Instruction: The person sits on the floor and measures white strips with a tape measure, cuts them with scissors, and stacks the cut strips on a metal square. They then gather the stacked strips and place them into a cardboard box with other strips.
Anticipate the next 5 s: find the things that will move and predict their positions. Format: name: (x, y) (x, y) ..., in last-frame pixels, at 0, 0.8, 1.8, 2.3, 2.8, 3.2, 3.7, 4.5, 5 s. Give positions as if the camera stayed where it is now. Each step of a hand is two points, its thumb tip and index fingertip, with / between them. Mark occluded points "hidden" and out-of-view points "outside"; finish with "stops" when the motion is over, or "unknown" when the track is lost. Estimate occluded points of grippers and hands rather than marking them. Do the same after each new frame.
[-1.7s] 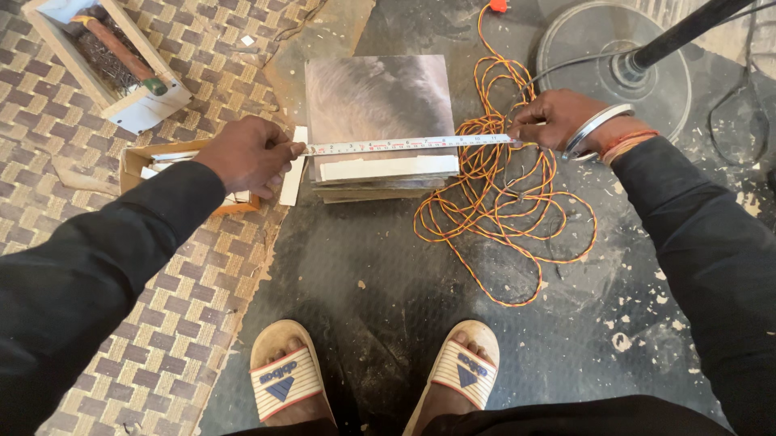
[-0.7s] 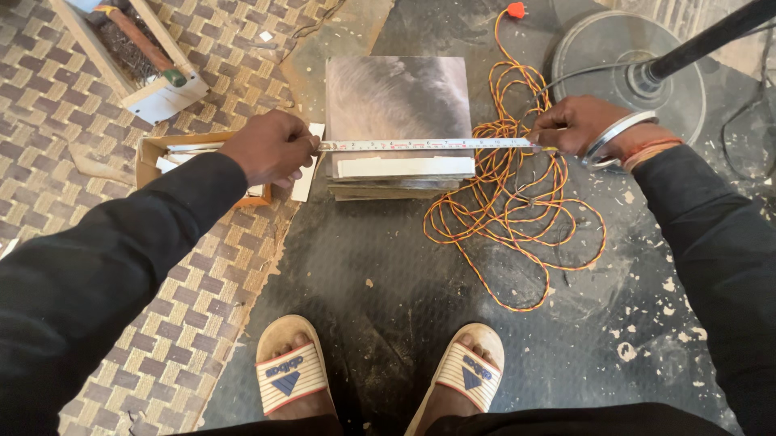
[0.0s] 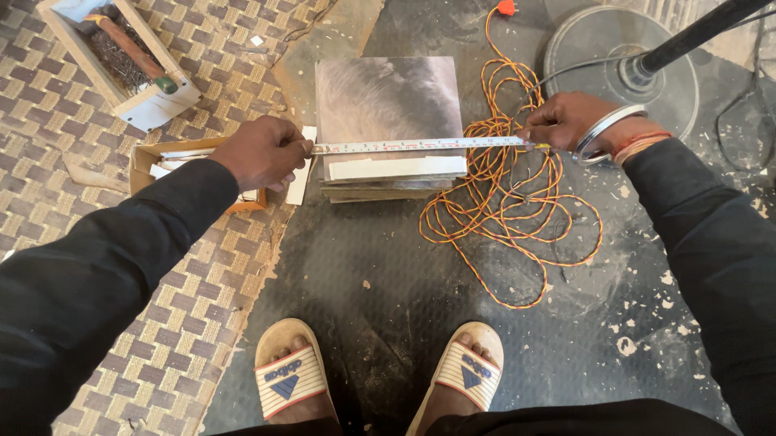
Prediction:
yellow and white tape measure: (533, 139) (532, 139) (499, 179) (442, 278) (415, 280) (422, 276) (422, 276) (425, 279) (428, 279)
left hand: (309, 144)/(302, 158) (310, 146)/(304, 158) (285, 48)/(278, 70) (376, 37)/(365, 41) (391, 55)/(380, 54) (389, 59)/(385, 57) (386, 57)/(381, 58) (383, 63)/(378, 60) (381, 69)/(375, 69)
right hand: (527, 138)/(529, 146) (528, 137)/(529, 143) (492, 168)/(485, 174) (413, 257)/(417, 267) (387, 263)/(392, 270) (397, 261)/(400, 266) (401, 262)/(400, 264) (408, 271)/(400, 271) (414, 288)/(400, 285)

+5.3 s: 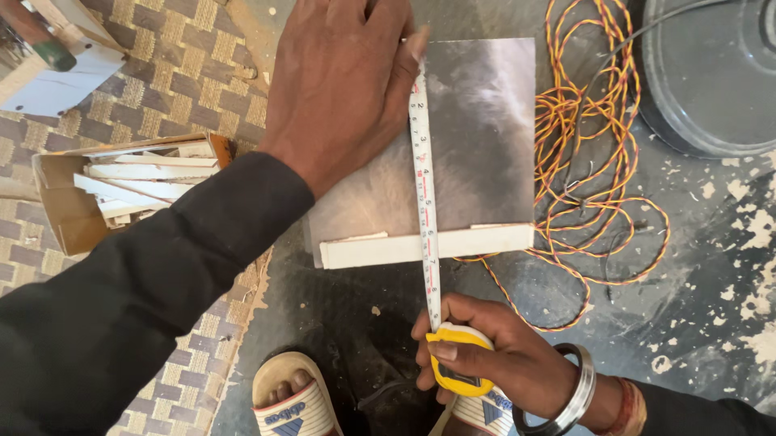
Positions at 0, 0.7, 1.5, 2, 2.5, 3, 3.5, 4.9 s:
yellow and white tape measure: (461, 360) (461, 343) (460, 343) (437, 316) (476, 274) outside outside outside
left hand: (410, 39)/(394, 37) (435, 53)/(398, 33) (437, 57)/(406, 19) (404, 38)/(369, 27) unknown
right hand: (440, 350)/(420, 339) (438, 342)/(420, 330) (439, 342)/(422, 327) (408, 304)/(402, 290) (450, 291)/(461, 257) outside outside outside

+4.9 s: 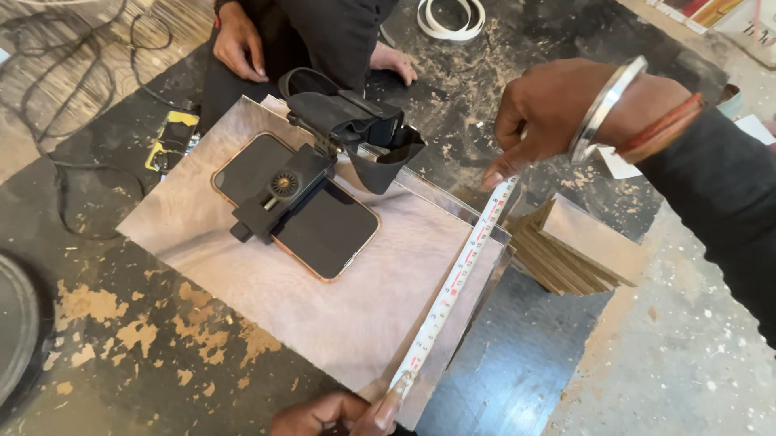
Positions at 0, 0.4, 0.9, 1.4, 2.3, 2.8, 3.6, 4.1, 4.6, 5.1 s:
yellow and white tape measure: (519, 155) (516, 168) (511, 173) (517, 163) outside outside outside outside outside outside
left hand: (387, 387)/(374, 418) (385, 390)/(375, 416) (380, 395)/(374, 418) (360, 400)/(358, 419) unknown
right hand: (491, 188)/(549, 160) (488, 203)/(531, 172) (485, 205)/(523, 173) (486, 196)/(517, 171) outside outside outside outside outside outside

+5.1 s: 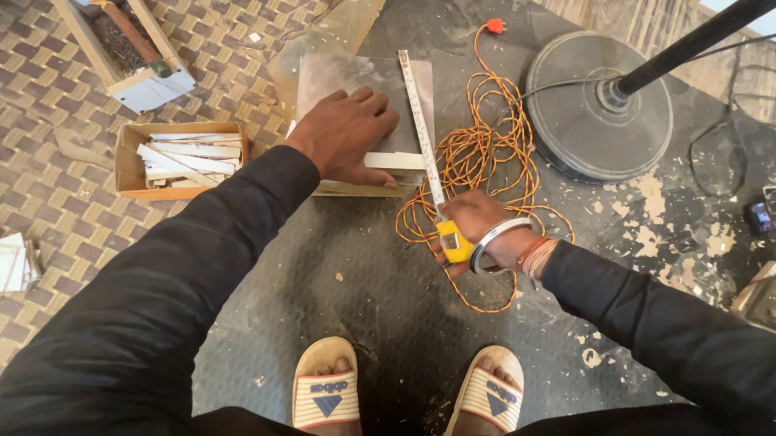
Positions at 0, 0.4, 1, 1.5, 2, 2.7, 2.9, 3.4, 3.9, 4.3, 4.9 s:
yellow and white tape measure: (453, 240) (425, 247) (413, 251) (419, 250) (443, 227) (423, 245) (412, 246) (413, 247) (490, 224) (474, 256) (455, 261)
left hand: (392, 182)/(378, 129) (386, 173)/(384, 130) (383, 176)/(382, 138) (387, 174)/(393, 139) (391, 173)/(393, 145) (395, 171)/(402, 143) (395, 171)/(401, 144) (395, 170)/(400, 148) (325, 136)/(322, 100) (318, 179)/(313, 128) (311, 169)/(310, 145)
right hand: (441, 205)/(437, 222) (416, 213)/(411, 225) (404, 216)/(399, 228) (409, 216)/(402, 229) (432, 194)/(424, 205) (410, 212)/(403, 225) (404, 212)/(398, 224) (404, 212)/(399, 224) (488, 190)/(478, 192) (458, 262)/(464, 235) (447, 277)/(442, 238)

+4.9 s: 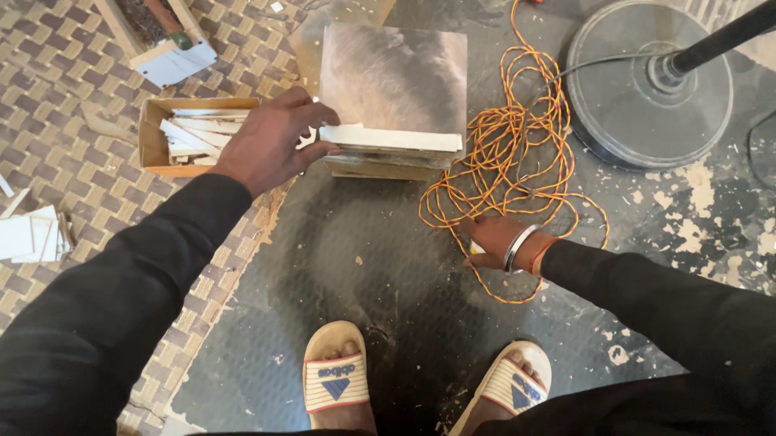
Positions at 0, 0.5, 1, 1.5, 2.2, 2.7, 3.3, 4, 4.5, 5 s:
yellow and white tape measure: (478, 248) (459, 262) stops
long white strip: (395, 138) (392, 141) (393, 138) (396, 137) (391, 135) (374, 121) (232, 101) (180, 86) (204, 101) hidden
short white strip: hidden (447, 141) (443, 148) (444, 146) (441, 145) (427, 131) (407, 127) (376, 122) hidden hidden
left hand: (333, 149)/(332, 123) (335, 149)/(335, 123) (335, 149)/(334, 124) (337, 147)/(334, 124) (336, 144)/(327, 123) (326, 133)/(326, 113) (211, 125)/(197, 105) (163, 108)/(147, 96) (179, 121)/(164, 106) (241, 123)/(225, 110)
right hand: (468, 264)/(465, 224) (471, 167)/(483, 138) (455, 156)/(462, 135) (462, 153)/(469, 136) (457, 151)/(465, 131) (444, 138)/(453, 117) (420, 143)/(417, 94) (394, 135)/(397, 113) (379, 145)/(368, 93) (452, 139)/(467, 79)

